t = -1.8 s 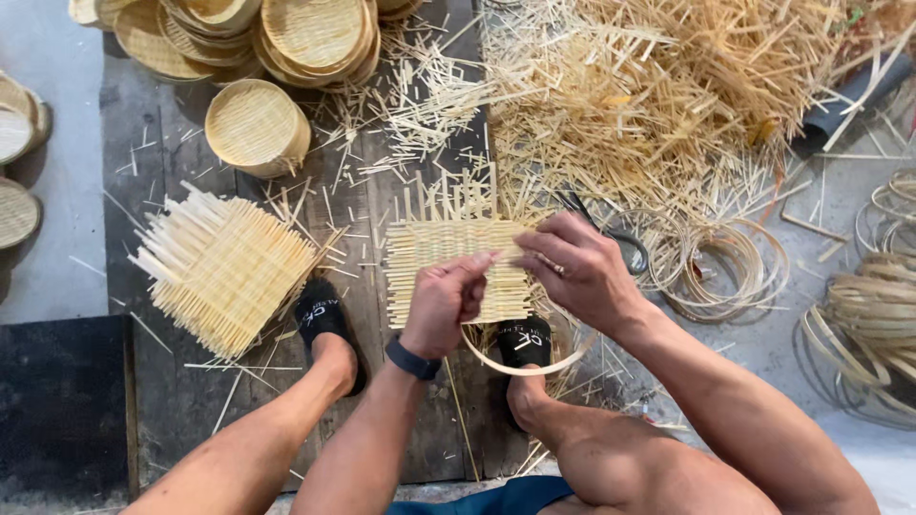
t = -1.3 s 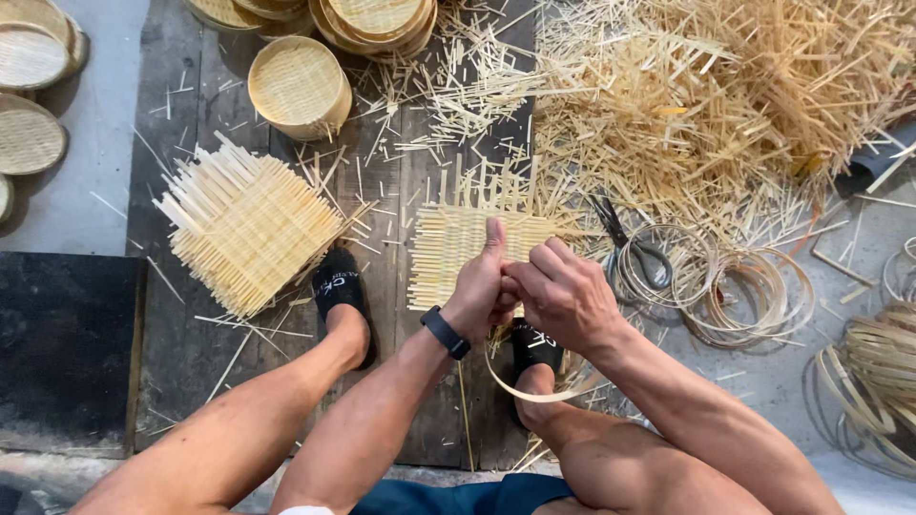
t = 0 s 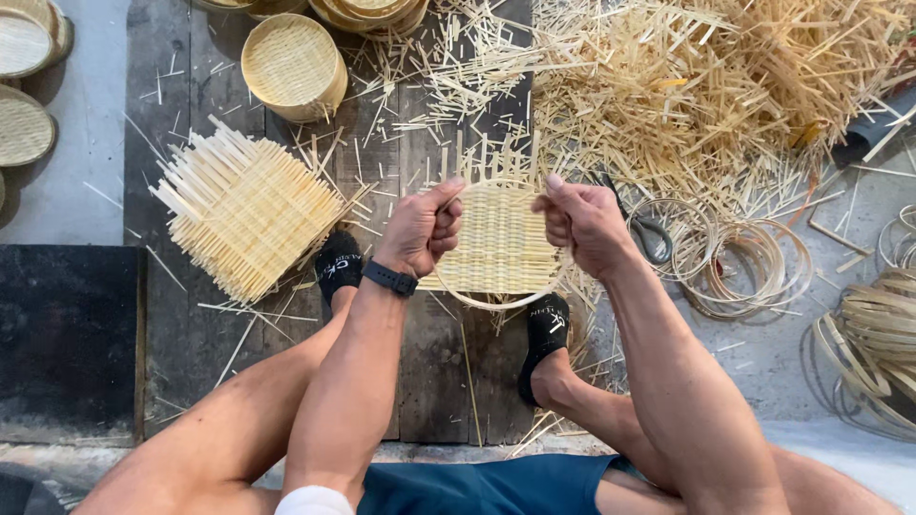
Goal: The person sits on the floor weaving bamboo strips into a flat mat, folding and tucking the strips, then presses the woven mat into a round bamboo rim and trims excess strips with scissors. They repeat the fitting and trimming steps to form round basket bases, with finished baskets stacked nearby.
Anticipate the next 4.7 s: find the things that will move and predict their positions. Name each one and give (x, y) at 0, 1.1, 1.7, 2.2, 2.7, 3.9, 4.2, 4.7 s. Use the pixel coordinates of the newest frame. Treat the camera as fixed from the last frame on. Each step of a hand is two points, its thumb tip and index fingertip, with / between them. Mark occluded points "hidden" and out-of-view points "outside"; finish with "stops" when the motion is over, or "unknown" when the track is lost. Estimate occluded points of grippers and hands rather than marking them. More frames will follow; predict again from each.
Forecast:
thin bamboo rim hoop: (501, 245) (480, 246) (485, 244) (483, 246) (493, 244) (476, 243) (471, 249) (492, 224)
woven bamboo mat: (494, 240) (494, 240) (494, 240) (482, 231) (493, 214) (503, 236) (507, 234) (522, 195)
round dark wooden mold: hidden hidden hidden hidden hidden (477, 237) (470, 249) (492, 224)
large metal scissors: (633, 225) (633, 225) (633, 225) (633, 225) (633, 225) (633, 225) (628, 223) (618, 246)
left hand: (454, 182)/(449, 209) (438, 238)/(431, 231) (442, 236)/(436, 230) (454, 221)/(449, 210) (485, 200)/(486, 201) (464, 287)/(479, 277) (465, 281)/(455, 242) (503, 259)/(496, 208)
right hand: (552, 183)/(548, 209) (524, 236)/(532, 231) (529, 236)/(534, 230) (489, 267)/(503, 226) (469, 282)/(471, 234) (589, 289)/(589, 280) (646, 246)/(662, 231) (608, 284)/(621, 270)

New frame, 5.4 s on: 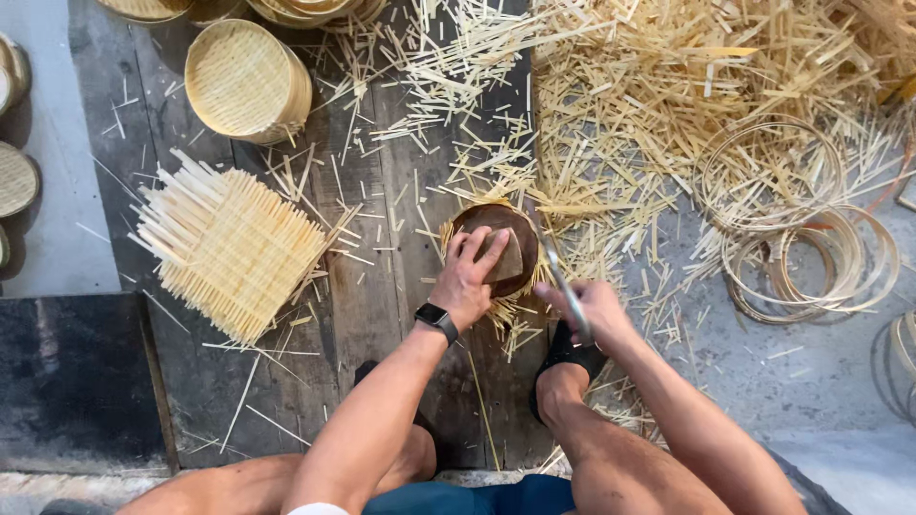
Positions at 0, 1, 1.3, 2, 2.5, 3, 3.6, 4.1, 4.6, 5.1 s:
large metal scissors: (558, 275) (575, 239) (563, 236) (585, 241) (576, 245) (585, 253) (572, 244) (565, 241) (556, 241) (555, 239)
left hand: (480, 286)/(508, 231) (507, 292)/(511, 236) (501, 292)/(518, 239) (512, 277)/(471, 220) (491, 289)/(502, 229) (493, 287)/(491, 228) (520, 286)/(474, 229) (512, 290)/(487, 225) (498, 298)/(502, 229) (517, 280)/(465, 227)
right hand: (544, 289)/(565, 316) (600, 251)/(612, 240) (593, 255)/(608, 242) (599, 256)/(618, 241) (583, 265)/(612, 244) (585, 274)/(621, 245) (584, 265)/(609, 240) (585, 257)/(603, 236) (582, 256)/(598, 238) (574, 259)/(594, 237)

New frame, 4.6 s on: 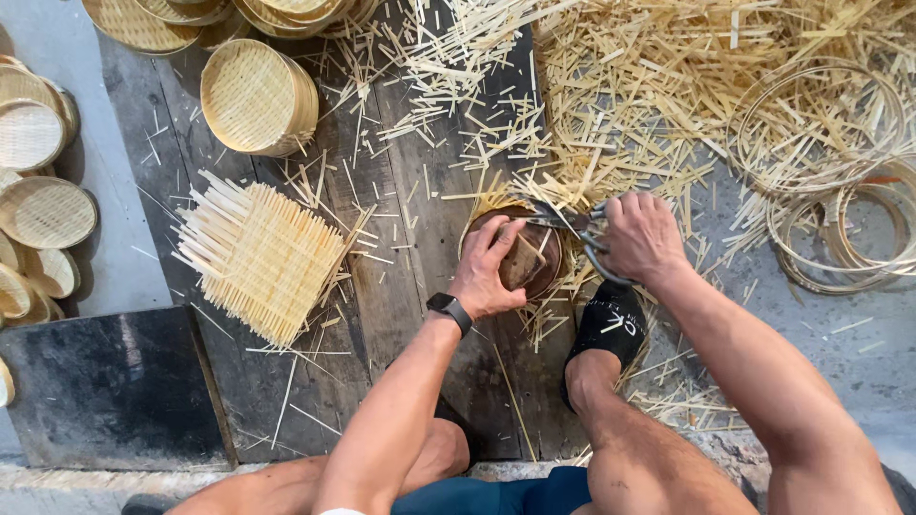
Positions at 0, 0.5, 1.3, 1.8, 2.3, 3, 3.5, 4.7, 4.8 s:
thin bamboo rim hoop: (512, 253) (509, 249) (511, 249) (515, 257) (526, 258) (524, 264) (522, 247) (470, 239) (468, 239)
woven bamboo mat: (512, 253) (509, 249) (511, 249) (515, 257) (526, 258) (524, 264) (522, 247) (472, 239) (468, 236)
round dark wooden mold: (517, 253) (510, 248) (515, 249) (518, 258) (525, 266) (525, 267) (521, 244) (586, 274) (581, 279)
large metal scissors: (578, 223) (576, 221) (589, 223) (604, 198) (661, 187) stops
left hand: (520, 288)/(518, 216) (538, 268)/(480, 218) (522, 288)/(522, 218) (512, 296)/(533, 233) (512, 216)/(505, 211) (484, 253)/(483, 247) (489, 276)/(496, 273) (464, 241)/(444, 224) (502, 272)/(491, 246)
right hand: (608, 237)/(625, 216) (600, 240)/(619, 216) (607, 240)/(632, 212) (621, 227)/(655, 210) (558, 248)/(563, 243) (565, 257)/(563, 263) (562, 267)/(558, 273) (616, 287)/(596, 263) (610, 291)/(589, 270)

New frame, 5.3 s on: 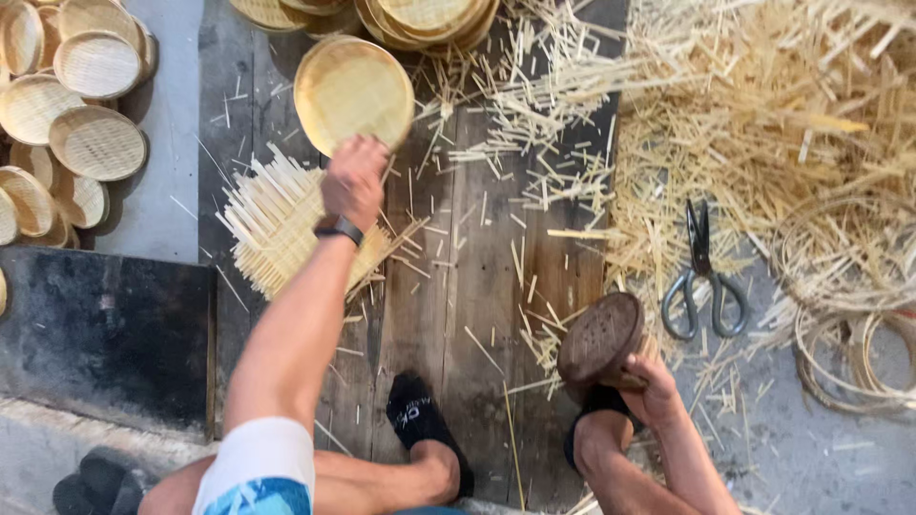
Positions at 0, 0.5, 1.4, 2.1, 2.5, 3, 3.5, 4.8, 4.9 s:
thin bamboo rim hoop: (353, 97) (340, 87) stops
woven bamboo mat: (353, 97) (340, 87) stops
round dark wooden mold: (603, 342) (613, 348) (549, 288) (543, 286) hidden hidden hidden hidden hidden
woven bamboo mat: (293, 226) (293, 226) (293, 226) (275, 226) (537, 291) stops
thin bamboo rim hoop: hidden hidden hidden hidden hidden hidden (864, 323) (544, 299) (550, 325)
left hand: (378, 165)/(386, 151) (367, 138)/(370, 125) (499, 267)/(493, 246) (320, 250)/(313, 233) (548, 346)/(547, 321) (483, 283)/(476, 269) (434, 263)/(396, 238) (443, 236)/(473, 254) (469, 246)/(487, 265)
right hand: (630, 356)/(608, 339) (643, 362)/(622, 340) (583, 299)/(580, 301) (622, 314)/(602, 307) (588, 299)/(590, 285) (586, 302)/(591, 292) (841, 306)/(839, 290) (669, 260)/(623, 265) (661, 277)/(618, 285)

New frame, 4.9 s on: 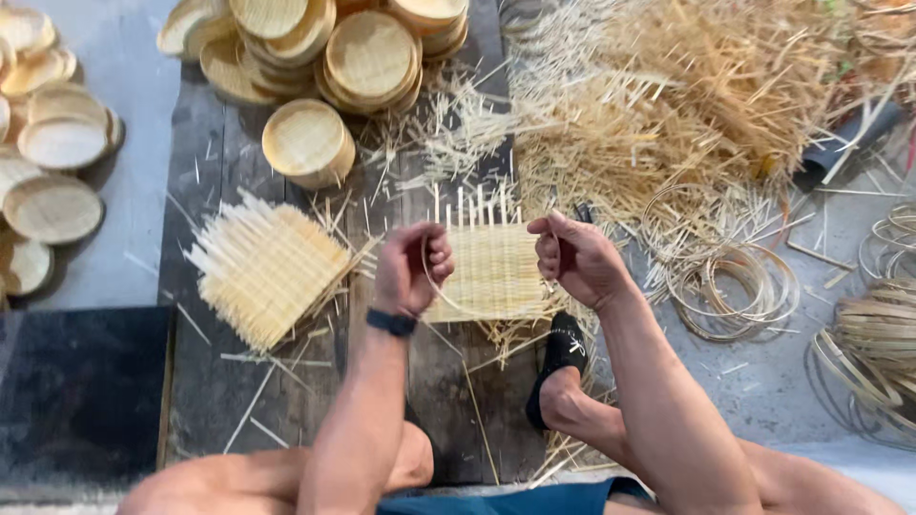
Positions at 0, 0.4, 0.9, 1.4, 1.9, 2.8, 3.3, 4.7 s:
woven bamboo mat: (484, 269) (484, 269) (484, 269) (484, 269) (484, 269) (484, 269) (492, 260) (483, 247)
thin bamboo rim hoop: (490, 269) (493, 300) (487, 305) (482, 278) (480, 280) (484, 281) (493, 278) (484, 259)
left hand: (422, 219)/(437, 232) (450, 234)/(440, 255) (449, 249)/(439, 270) (442, 262)/(438, 259) (443, 271)/(436, 269) (442, 272)/(437, 273) (480, 241)/(480, 235) (477, 293)/(483, 283)
right hand: (554, 213)/(530, 230) (523, 238)/(533, 267) (518, 247)/(533, 269) (521, 260)/(527, 258) (522, 266)/(525, 262) (521, 267)/(527, 263) (464, 332)/(466, 274) (639, 277)/(643, 274)

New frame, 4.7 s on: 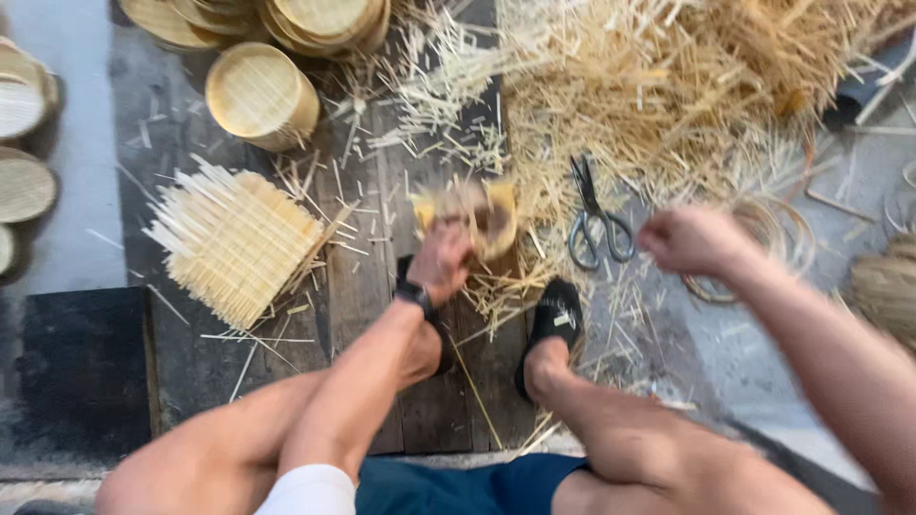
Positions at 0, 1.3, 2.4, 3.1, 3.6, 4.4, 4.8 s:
round dark wooden mold: (469, 222) (462, 244) (481, 245) stops
large metal scissors: (593, 210) (607, 153) (539, 250) (553, 237) (547, 234) stops
woven bamboo mat: (467, 215) (462, 237) (481, 237) stops
thin bamboo rim hoop: (469, 225) (462, 245) (480, 246) stops
left hand: (463, 262)/(469, 251) (489, 262)/(435, 217) (506, 270)/(464, 219) (498, 279)/(466, 221) (475, 278)/(476, 224) (484, 282)/(495, 240) (497, 272)/(473, 220)
right hand: (639, 241)/(643, 237) (594, 172)/(616, 190) (547, 271)/(575, 251) (571, 256)/(586, 236) (560, 251)/(582, 232) (556, 250)/(578, 229) (563, 245)/(578, 229)

